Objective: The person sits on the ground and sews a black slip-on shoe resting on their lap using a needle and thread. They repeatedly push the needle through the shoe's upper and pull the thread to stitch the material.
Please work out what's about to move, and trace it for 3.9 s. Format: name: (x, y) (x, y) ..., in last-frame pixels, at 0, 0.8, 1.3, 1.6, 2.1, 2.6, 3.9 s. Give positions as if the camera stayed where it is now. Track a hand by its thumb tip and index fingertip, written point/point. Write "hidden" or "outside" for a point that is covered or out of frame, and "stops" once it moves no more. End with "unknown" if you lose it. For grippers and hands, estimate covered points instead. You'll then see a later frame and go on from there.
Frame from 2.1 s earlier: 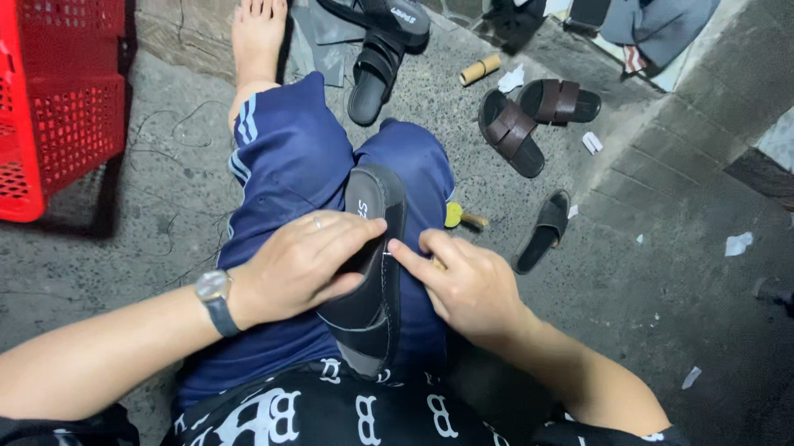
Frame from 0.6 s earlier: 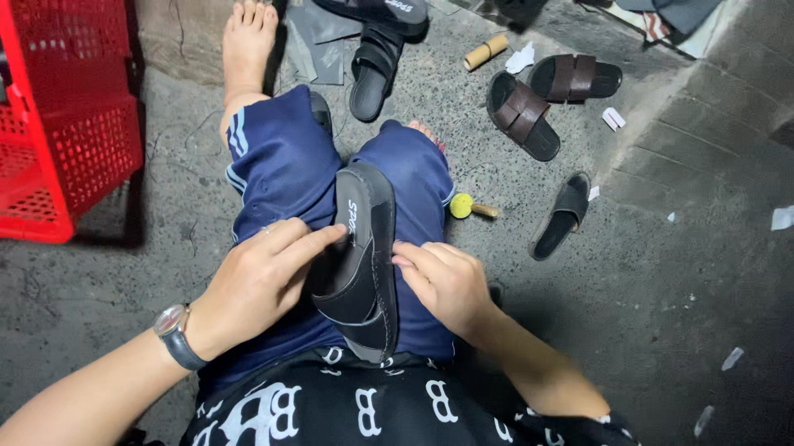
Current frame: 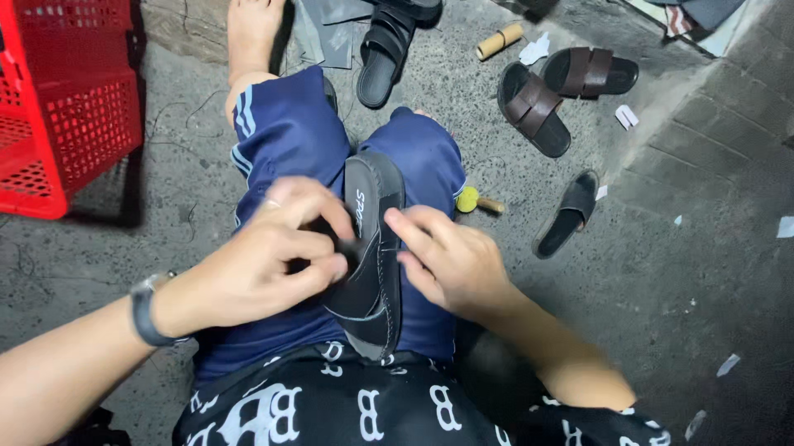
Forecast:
black SPORT slide sandal: (370, 260) (368, 250) (363, 255) (353, 257) (365, 254) stops
wooden-handled sewing awl: (404, 251) (419, 240) hidden hidden hidden (432, 268) (428, 240)
left hand: (341, 257)/(326, 271) (362, 252)/(368, 203) (372, 255)/(375, 202) (351, 258)/(374, 262) (327, 246)/(365, 209) (324, 241)/(351, 219) (348, 256)/(363, 192)
right hand: (401, 256)/(395, 215) (424, 236)/(389, 223) (393, 245)/(388, 234) (418, 259)/(414, 240) (499, 259)/(451, 233) (414, 263)/(405, 261) (421, 236)/(387, 223)

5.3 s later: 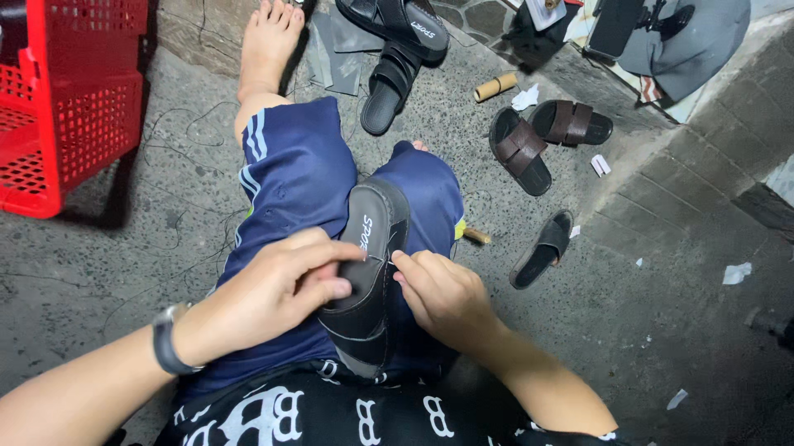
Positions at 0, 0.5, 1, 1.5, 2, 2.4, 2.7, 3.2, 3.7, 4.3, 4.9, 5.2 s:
black SPORT slide sandal: (366, 278) (372, 269) (373, 277) (372, 278) (375, 273) (383, 274) (378, 282) (370, 285) (370, 275) (382, 268) (361, 262) (364, 273)
wooden-handled sewing awl: (399, 264) (401, 258) (402, 261) (405, 265) (435, 284) (454, 297) (433, 288) (724, 306) (419, 280) (415, 257) (402, 258) (423, 270)
thin dark sewing thread: (376, 259) (377, 256) (378, 254) (378, 259) (389, 261) (396, 262) (403, 264) (422, 271) (353, 242) (383, 249) (405, 255) (417, 257)
left hand: (345, 286)/(357, 278) (365, 276)/(371, 242) (361, 285)/(359, 258) (363, 265)/(371, 254) (335, 274)/(380, 242) (359, 264)/(379, 237) (357, 267)/(372, 248) (218, 129)/(208, 139) (316, 175)/(322, 208) (383, 269)/(386, 224) (359, 270)/(378, 277) (362, 256)/(383, 231)
right hand: (399, 274)/(393, 256) (399, 269)/(393, 250) (401, 274)/(395, 254) (404, 274)/(396, 254) (398, 333)/(389, 334) (411, 328)/(432, 273) (438, 279)/(422, 264) (749, 311)/(719, 309) (408, 267)/(385, 236) (425, 265)/(394, 249) (402, 269)/(402, 249) (484, 280)/(438, 250)

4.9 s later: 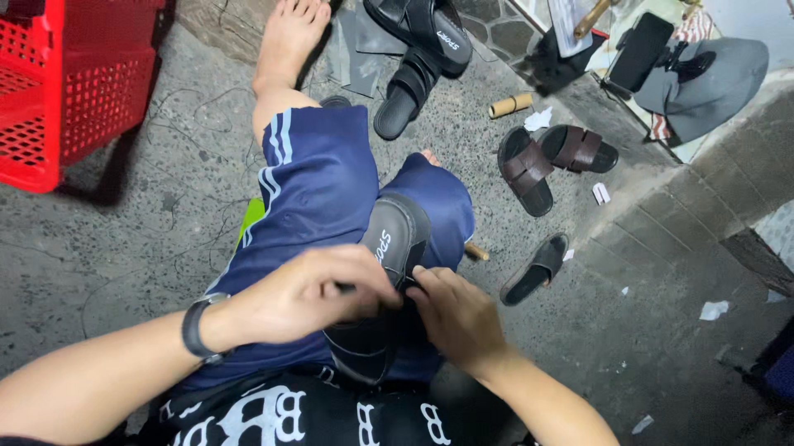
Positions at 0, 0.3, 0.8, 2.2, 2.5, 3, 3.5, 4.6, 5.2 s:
wooden-handled sewing awl: (416, 281) (434, 295) (461, 314) (433, 288) (463, 300) (438, 275) (421, 276) hidden (584, 366)
thin dark sewing thread: (418, 278) (428, 280) hidden (381, 237) (352, 227) (302, 210) (341, 236) (435, 281) (360, 267)
left hand: (378, 297)/(398, 306) (378, 278)/(402, 255) (411, 305)/(427, 251) (380, 199)/(389, 223) (346, 247)/(357, 257) (395, 294)/(401, 252) (306, 222)/(310, 219) (405, 287)/(418, 255) (337, 230)/(299, 219)
right hand: (413, 292)/(416, 272) (493, 311)/(452, 277) (441, 301)/(444, 287) (436, 271)/(405, 248) (448, 307)/(440, 269) (448, 286)/(415, 263) (417, 290)/(418, 264) (479, 317)/(459, 281) (556, 356)/(545, 335)

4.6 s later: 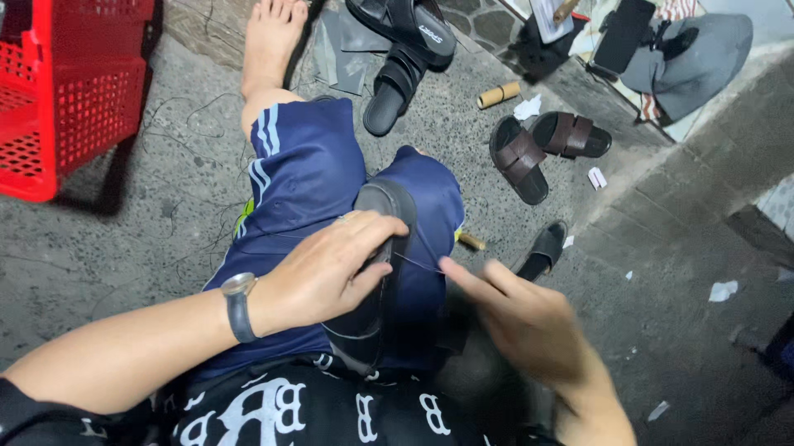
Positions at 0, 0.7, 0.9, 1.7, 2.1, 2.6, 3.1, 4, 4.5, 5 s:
wooden-handled sewing awl: hidden (570, 338) (550, 324) (463, 262) (431, 254) (410, 250) (445, 264) (442, 273) (440, 278) (636, 269)
thin dark sewing thread: (418, 263) (341, 250) (227, 184) (302, 207) hidden hidden hidden hidden (363, 271) hidden
left hand: (388, 269)/(398, 237) (315, 215)/(277, 206) (187, 130)/(210, 110) (235, 160)/(225, 166) (380, 266)/(381, 229) (372, 270)/(381, 274) (380, 242)/(397, 210) (408, 271)/(423, 220) (364, 279)/(403, 217) (277, 159)/(263, 121)
right hand: (463, 295)/(441, 260) (543, 331)/(530, 310) unknown

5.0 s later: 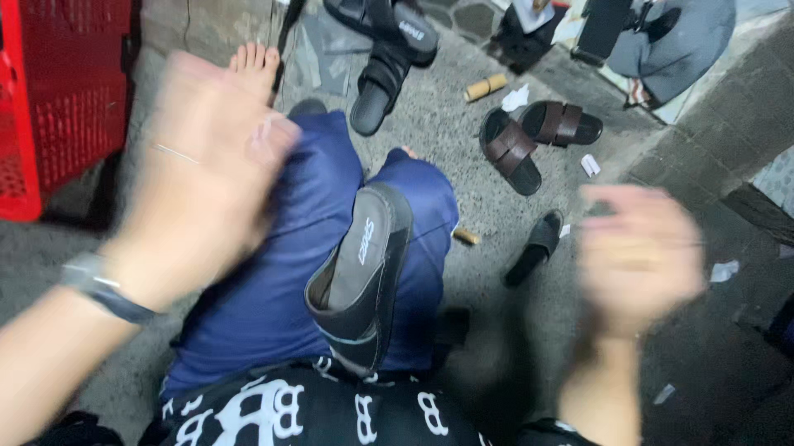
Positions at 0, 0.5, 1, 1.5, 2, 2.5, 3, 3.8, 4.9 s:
wooden-handled sewing awl: (627, 260) (513, 251) (419, 244) (407, 243) (417, 245) (419, 273) (429, 260) (445, 239) (422, 240)
thin dark sewing thread: hidden hidden hidden hidden hidden (376, 266) (334, 202) (307, 193) hidden
left hand: (258, 162)/(241, 125) (387, 234)/(401, 221) (358, 234)/(367, 210) (364, 256)/(347, 251) (375, 260)/(383, 227) (331, 269)/(379, 210) (211, 76)/(211, 68) (244, 133)/(267, 138) (383, 250)/(395, 222)
right hand: (620, 228)/(607, 233) (411, 228)/(390, 208) (433, 248)/(402, 230) (396, 243)/(387, 230) (408, 254)/(388, 232) (389, 269)/(375, 269) (751, 201)/(694, 239) (422, 249)/(410, 236) (417, 250)/(399, 227)

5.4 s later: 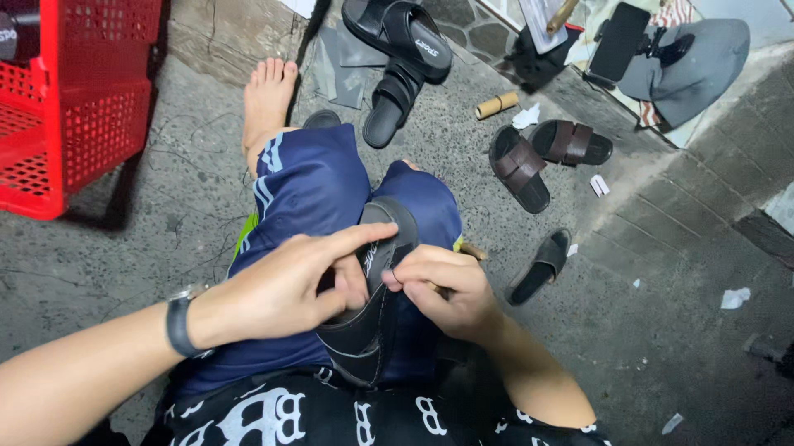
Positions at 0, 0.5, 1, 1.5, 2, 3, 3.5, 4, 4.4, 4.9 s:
black SPORT slide sandal: (371, 292) (364, 300) (364, 288) (366, 287) (364, 288) (357, 290) (354, 292) (359, 282) (353, 284) (362, 286)
wooden-handled sewing awl: (434, 287) (430, 275) (426, 264) (430, 252) (408, 249) (461, 275) (432, 253) (407, 245) (409, 248) (427, 275)
thin dark sewing thread: (392, 273) (320, 218) (387, 210) (318, 231) (380, 239) hidden hidden (385, 238) (378, 240) (395, 269)
left hand: (367, 296)/(396, 225) (259, 105)/(217, 116) (373, 182)/(382, 192) (266, 147)/(277, 123) (389, 267)/(363, 257) (363, 272)/(374, 215) (340, 239)/(337, 197) (395, 263)/(379, 218) (370, 246)/(371, 236) (392, 267)/(396, 214)
right hand: (397, 275)/(386, 271) (651, 232)/(618, 218) (429, 248)/(398, 228) (438, 260)/(408, 239) (409, 256)/(399, 238) (440, 273)/(432, 270) (431, 256)/(404, 238) (409, 251)/(397, 233) (402, 258)/(400, 236) (414, 272)/(406, 260)

